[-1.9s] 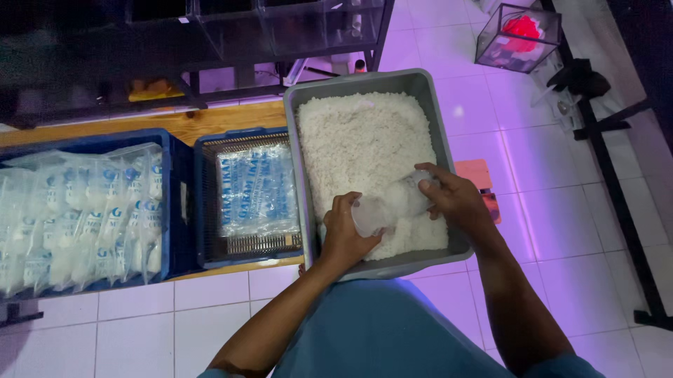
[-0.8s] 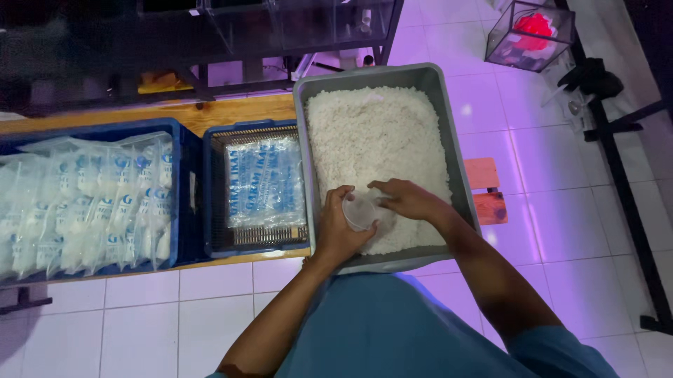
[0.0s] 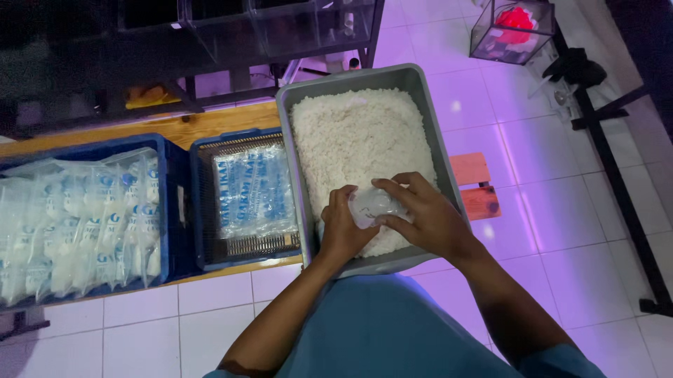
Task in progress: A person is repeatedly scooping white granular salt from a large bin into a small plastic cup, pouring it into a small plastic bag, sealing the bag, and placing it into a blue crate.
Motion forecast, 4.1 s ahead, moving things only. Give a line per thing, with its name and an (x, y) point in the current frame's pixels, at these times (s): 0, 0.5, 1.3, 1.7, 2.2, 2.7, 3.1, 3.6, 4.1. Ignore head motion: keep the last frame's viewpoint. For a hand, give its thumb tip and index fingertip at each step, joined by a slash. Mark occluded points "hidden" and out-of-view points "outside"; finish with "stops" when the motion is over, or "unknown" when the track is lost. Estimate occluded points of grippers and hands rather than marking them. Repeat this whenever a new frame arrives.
clear plastic cup: (380, 202) (365, 189) (395, 187) (376, 197) (385, 207) (403, 191) (371, 207) (367, 195) (386, 208)
left hand: (382, 221)/(354, 188) (367, 227)/(342, 193) (375, 227)/(350, 191) (374, 228)/(350, 191) (372, 226)/(349, 192) (373, 226)/(349, 191) (376, 228)/(350, 191) (370, 227)/(345, 193) (370, 228)/(346, 192)
right hand: (380, 218)/(375, 181) (361, 189)/(356, 172) (404, 173)/(399, 153) (379, 210)/(376, 175) (383, 208)/(384, 194) (418, 178)/(413, 165) (374, 222)/(370, 189) (369, 200)/(366, 181) (391, 188)/(391, 182)

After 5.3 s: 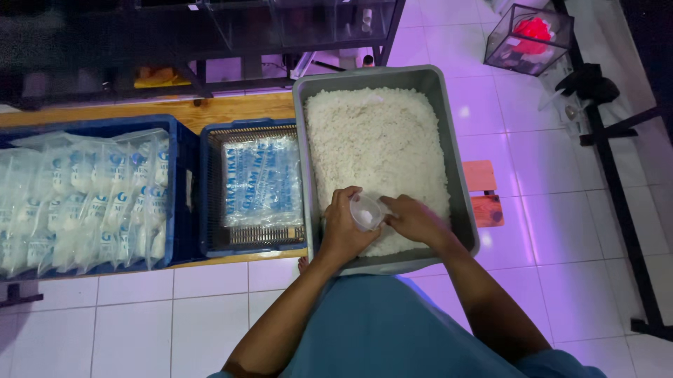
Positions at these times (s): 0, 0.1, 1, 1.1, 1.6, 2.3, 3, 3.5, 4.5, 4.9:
clear plastic cup: (384, 207) (385, 208) (380, 208) (386, 193) (365, 191) (406, 183) (389, 164) (379, 218) (388, 177) (366, 196)
zip bag with blue lettering: (366, 213) (366, 212) (364, 216) (363, 214) (357, 215) (360, 215) (355, 217) (352, 217) (354, 203) (351, 204)
left hand: (382, 227)/(360, 189) (381, 226)/(360, 190) (378, 229)/(358, 191) (378, 228)/(357, 191) (372, 227)/(349, 191) (375, 228)/(354, 192) (371, 227)/(346, 190) (369, 229)/(345, 192) (371, 215)/(348, 181) (380, 217)/(348, 178)
right hand: (382, 214)/(379, 197) (384, 216)/(382, 201) (382, 225)/(382, 190) (391, 207)/(392, 172) (360, 197)/(356, 181) (422, 177)/(418, 155) (386, 166)/(393, 145) (374, 210)/(367, 199) (401, 172)/(401, 145) (374, 215)/(365, 177)

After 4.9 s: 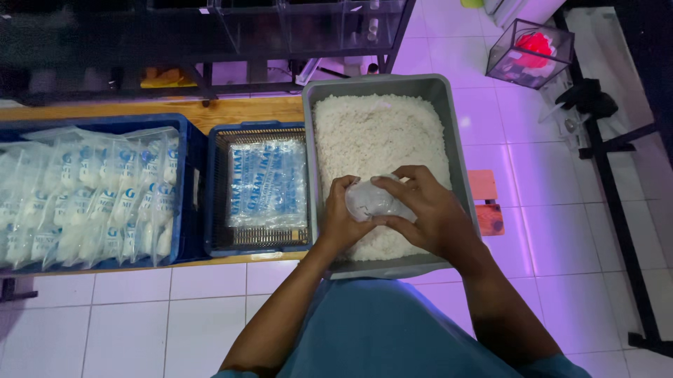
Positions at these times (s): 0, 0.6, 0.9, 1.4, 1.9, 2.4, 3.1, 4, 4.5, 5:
clear plastic cup: (375, 197) (381, 213) (390, 222) (398, 187) (398, 188) (404, 174) stops
zip bag with blue lettering: (357, 207) (358, 204) (358, 206) (365, 205) (360, 205) (375, 205) (386, 194) (384, 189) (381, 190) (396, 196)
left hand: (386, 221)/(356, 181) (374, 217)/(351, 180) (374, 217)/(351, 181) (381, 217)/(358, 179) (370, 217)/(354, 182) (372, 220)/(384, 180) (398, 203)/(388, 179) (396, 217)/(385, 168) (393, 214)/(384, 173) (402, 218)/(403, 170)
right hand: (382, 217)/(375, 179) (373, 217)/(372, 201) (391, 206)/(392, 202) (410, 183)/(413, 153) (406, 209)/(402, 177) (379, 239)/(382, 177) (377, 239)/(374, 209) (376, 223)/(372, 211) (377, 235)/(373, 216) (392, 255)/(381, 213)

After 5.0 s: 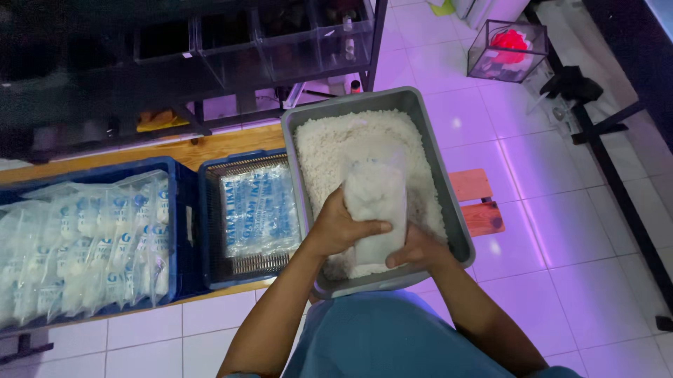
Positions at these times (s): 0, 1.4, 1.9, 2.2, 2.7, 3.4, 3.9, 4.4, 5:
zip bag with blue lettering: (376, 209) (388, 215) (382, 226) (388, 232) (397, 229) (398, 231) (406, 229) (405, 237) (406, 236)
left hand: (383, 230)/(377, 183) (401, 219)/(378, 179) (380, 214)/(364, 193) (376, 213)/(361, 195) (378, 221)/(363, 199) (378, 207)/(381, 201) (370, 208)/(363, 179) (379, 224)/(382, 187) (378, 232)/(381, 206)
right hand: (382, 266)/(366, 227) (414, 201)/(386, 195) (386, 200)/(375, 187) (384, 208)/(377, 191) (400, 217)/(387, 213) (409, 225)/(392, 219) (415, 240)/(400, 235) (410, 243)/(397, 238) (395, 238)/(384, 232)

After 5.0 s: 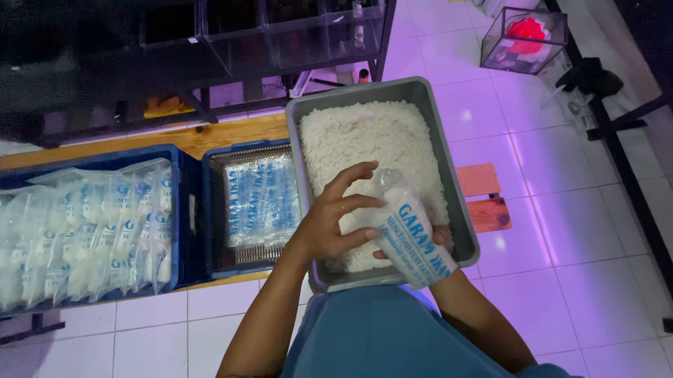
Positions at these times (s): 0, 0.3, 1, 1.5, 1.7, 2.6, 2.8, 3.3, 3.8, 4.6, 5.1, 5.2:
zip bag with blue lettering: (410, 235) (402, 230) (374, 225) (366, 228) (366, 228) (366, 229) (366, 228) (365, 230) (365, 230) (364, 232) (340, 238) (333, 244)
left hand: (380, 233)/(385, 206) (376, 204)/(391, 225) (346, 184)/(360, 211) (353, 196)/(366, 211) (358, 199)/(369, 206) (365, 201)/(365, 196) (357, 200)/(358, 199) (358, 199)/(358, 206) (366, 201)/(365, 197) (370, 210)/(368, 206) (347, 226)/(345, 222) (337, 234)/(336, 230)
right hand: (399, 235)/(388, 229) (392, 236)/(384, 229) (386, 234)/(373, 228) (383, 196)/(380, 191) (381, 194)/(384, 193) (380, 197)/(385, 197) (384, 195)/(385, 193) (385, 195)/(385, 193) (380, 200)/(382, 199) (374, 206)/(377, 203) (357, 218)/(357, 217) (352, 226)/(354, 224)

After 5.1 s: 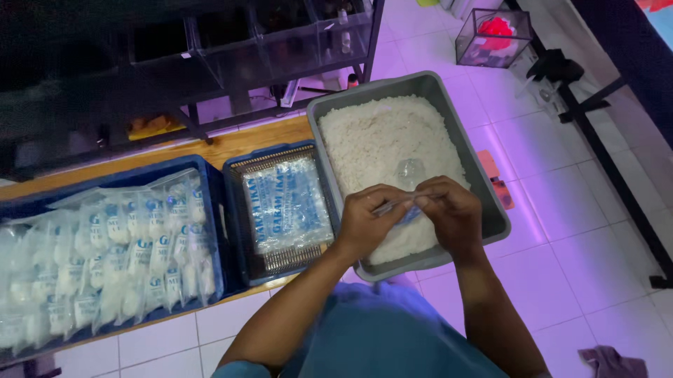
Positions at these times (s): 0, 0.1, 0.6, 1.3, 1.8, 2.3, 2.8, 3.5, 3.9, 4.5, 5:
zip bag with blue lettering: (404, 215) (402, 219) (356, 237) (224, 299) (124, 317) (89, 265) (61, 244) outside outside outside outside
left hand: (413, 202)/(410, 198) (410, 208)/(409, 204) (355, 204)/(352, 195) (215, 273)/(224, 273) (125, 318)/(128, 291) (86, 272)/(88, 251) (47, 251)/(51, 230) outside outside outside outside/(36, 215)
right hand: (416, 195)/(416, 195) (417, 201)/(417, 200) (358, 252)/(354, 246) (225, 359)/(227, 316) (117, 373)/(127, 342) (86, 293)/(101, 288) (74, 280)/(82, 268) outside outside outside outside

